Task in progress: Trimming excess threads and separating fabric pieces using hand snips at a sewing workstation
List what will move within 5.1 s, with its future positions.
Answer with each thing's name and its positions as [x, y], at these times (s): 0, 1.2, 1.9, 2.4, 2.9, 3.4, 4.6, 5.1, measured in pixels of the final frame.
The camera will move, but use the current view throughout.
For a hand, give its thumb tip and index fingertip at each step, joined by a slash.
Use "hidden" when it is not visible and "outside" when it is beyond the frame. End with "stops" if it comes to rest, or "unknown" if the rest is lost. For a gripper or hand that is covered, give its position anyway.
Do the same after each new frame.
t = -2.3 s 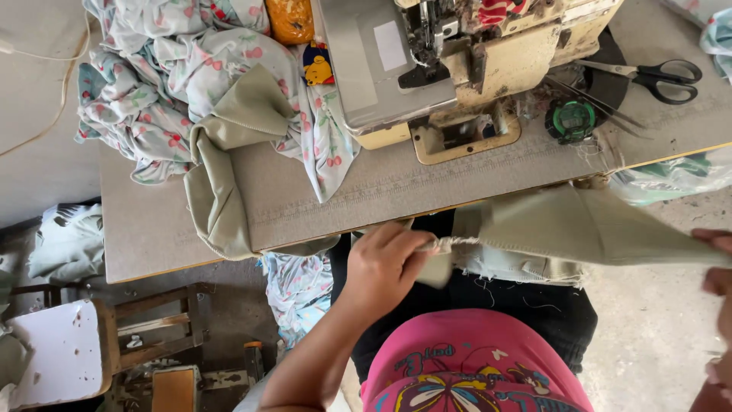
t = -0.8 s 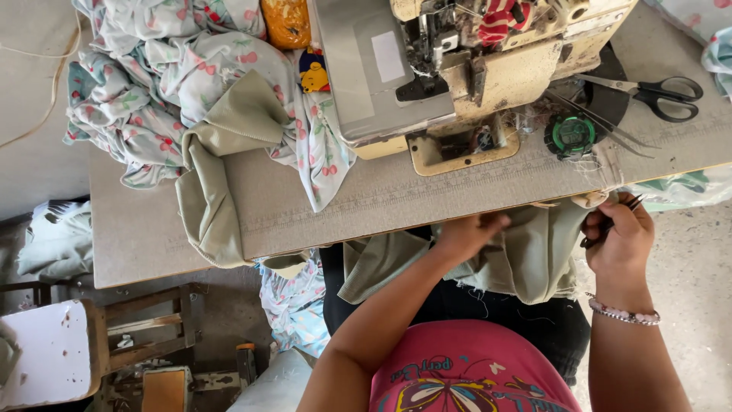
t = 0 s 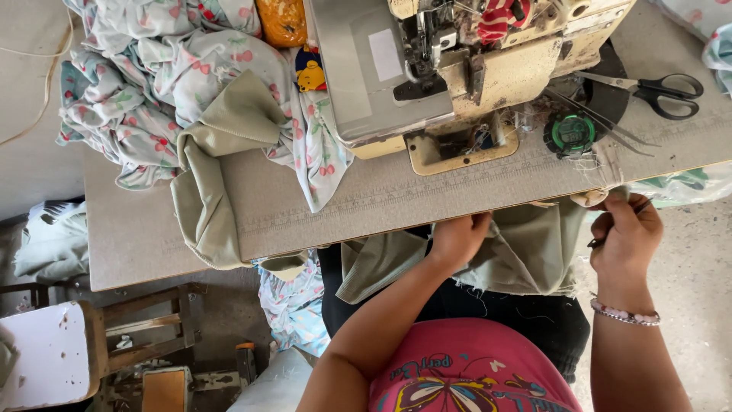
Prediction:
small black thread snips: [604, 235] [526, 253] [486, 271] [504, 287] [557, 284] [606, 281] [498, 292] [580, 294]
sage green fabric piece: [526, 250] [500, 252] [512, 248] [512, 248] [512, 248] hidden hidden hidden
sage green fabric piece: [381, 263] [381, 266] [387, 273] [392, 274] [591, 345] [505, 252] stops
sage green fabric piece: hidden hidden hidden hidden [355, 295] [389, 279] [411, 294] [554, 362]
sage green fabric piece: hidden hidden hidden hidden hidden [311, 265] [311, 265] [369, 292]
left hand: [492, 216]/[478, 221] [461, 272]/[456, 274] [465, 295]/[463, 278] [473, 298]/[464, 274] [425, 305]/[416, 302] [450, 301]/[440, 294] [449, 309]/[442, 300] [417, 335]/[417, 333]
right hand: [607, 196]/[614, 205] [511, 260]/[519, 224] [489, 280]/[501, 277] [481, 298]/[477, 282] [706, 353]/[673, 300] [589, 278]/[590, 251] [479, 301]/[495, 295] unknown

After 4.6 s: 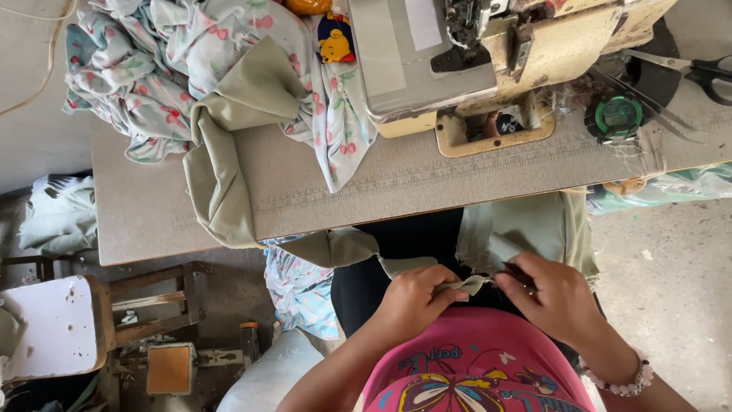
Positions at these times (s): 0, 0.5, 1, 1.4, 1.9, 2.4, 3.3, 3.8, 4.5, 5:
small black thread snips: [515, 278] [596, 284] [670, 289] [642, 251] [610, 209] [585, 236] [503, 308] [561, 298] [635, 286] [649, 257]
sage green fabric piece: [429, 277] [583, 349] [563, 246] [543, 242] [541, 243] [543, 242] [535, 241] [535, 241] hidden hidden
sage green fabric piece: [332, 246] [385, 274] [393, 246] [399, 254] [399, 254] [399, 254] [441, 277] [565, 335] [560, 243] [560, 243]
sage green fabric piece: [220, 192] [220, 192] [220, 192] [220, 192] [220, 192] [220, 192] [220, 192] [330, 233] [384, 265] [521, 245]
sage green fabric piece: hidden hidden hidden [232, 169] [232, 169] [232, 169] [232, 169] [271, 186] [325, 208] [367, 263]
sage green fabric piece: [257, 86] [257, 86] [257, 86] [257, 86] [257, 86] [257, 86] [257, 86] [272, 135] [294, 202] hidden
left hand: [464, 294]/[456, 284] [434, 318]/[433, 316] [466, 281]/[461, 280] [507, 217]/[496, 210] [509, 206]/[498, 191] [537, 258]/[532, 205] [467, 308]/[467, 306] [414, 301]/[411, 289] [456, 288]/[449, 277] [521, 251]/[518, 240]

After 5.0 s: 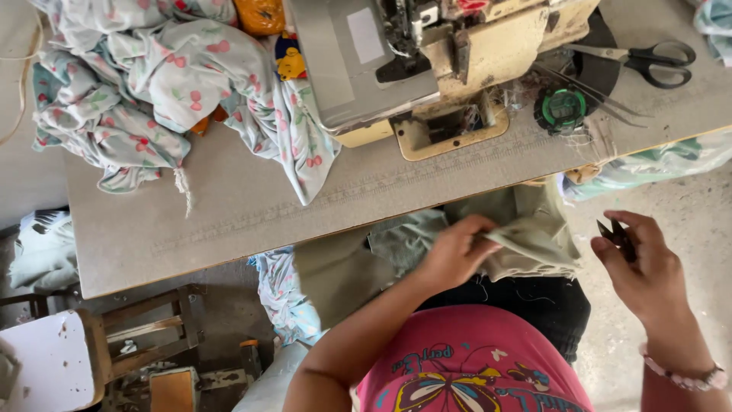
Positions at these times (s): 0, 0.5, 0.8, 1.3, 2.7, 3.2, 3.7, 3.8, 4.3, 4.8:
small black thread snips: [618, 238] [540, 246] [546, 235] [542, 219] hidden hidden hidden hidden hidden hidden
sage green fabric piece: [480, 238] [436, 262] [432, 267] [412, 262] [592, 310] [570, 291] [581, 229] [563, 239] [522, 242] [517, 238]
sage green fabric piece: [343, 269] [353, 260] [353, 260] [353, 260] [378, 320] [369, 268] [357, 254] [367, 255] [375, 262] [375, 262]
left hand: [496, 243]/[492, 233] [408, 261]/[411, 254] [399, 266]/[401, 260] [379, 262]/[381, 251] [427, 289]/[430, 286] [406, 279]/[404, 281] [437, 269]/[432, 259] [443, 277]/[434, 274] [507, 204]/[487, 206] [508, 200]/[495, 184]
right hand: [598, 243]/[612, 217] [529, 248]/[542, 242] [533, 236]/[544, 237] [525, 226]/[549, 224] unknown

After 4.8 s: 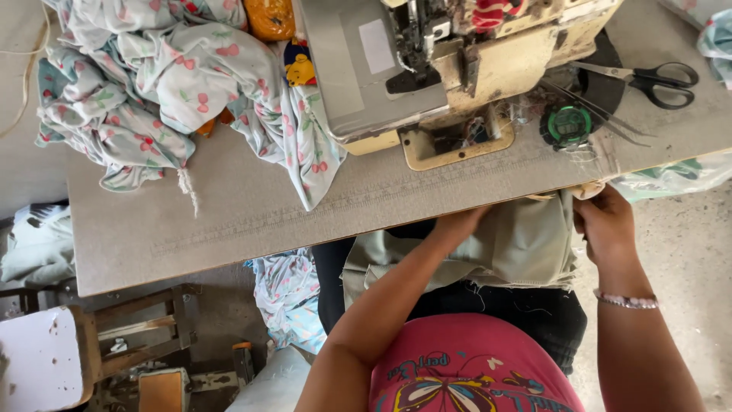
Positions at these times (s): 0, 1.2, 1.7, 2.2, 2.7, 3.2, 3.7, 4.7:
small black thread snips: hidden [507, 302] hidden hidden hidden hidden [515, 285] [503, 319]
sage green fabric piece: [520, 243] [499, 237] hidden hidden hidden hidden hidden hidden
sage green fabric piece: [377, 261] [394, 287] [586, 255] [592, 250] [520, 247] [529, 239] [502, 241] [502, 241]
sage green fabric piece: hidden hidden [390, 282] [400, 244] [392, 265] [392, 265] [414, 285] [428, 339]
left hand: [514, 205]/[499, 188] [462, 311]/[455, 311] [443, 321]/[465, 338] [433, 285]/[439, 276] [508, 220]/[486, 200] [501, 210]/[479, 223] [446, 294]/[428, 295] [461, 322]/[458, 324]
right hand: [574, 201]/[577, 196] [482, 315]/[477, 279] [680, 283]/[695, 257] [725, 327]/[731, 296] [587, 219]/[590, 200] [599, 206]/[603, 195] [508, 285]/[518, 282] [474, 322]/[464, 299]

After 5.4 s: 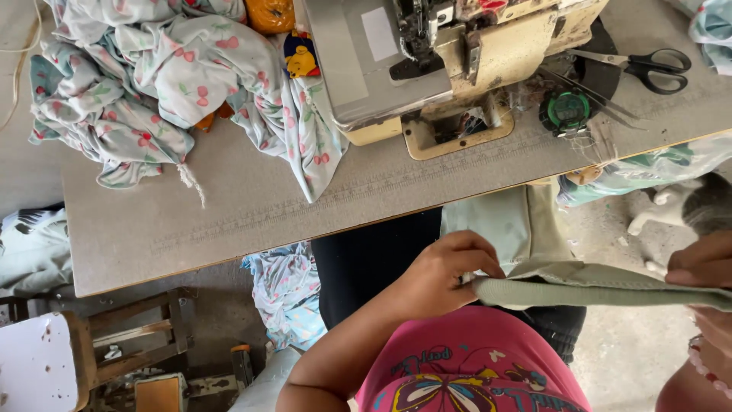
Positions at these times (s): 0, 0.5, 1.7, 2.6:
small black thread snips: [620, 287] [705, 275] [629, 137] [607, 82]
sage green fabric piece: [589, 286] [576, 269] [501, 228] [491, 231]
left hand: [488, 281]/[498, 277] [469, 279]/[478, 268] [547, 253]/[549, 219] [455, 207]/[433, 225]
right hand: [686, 293]/[673, 279] [643, 292]/[659, 260] [623, 124]/[622, 118] [557, 192]/[532, 194]

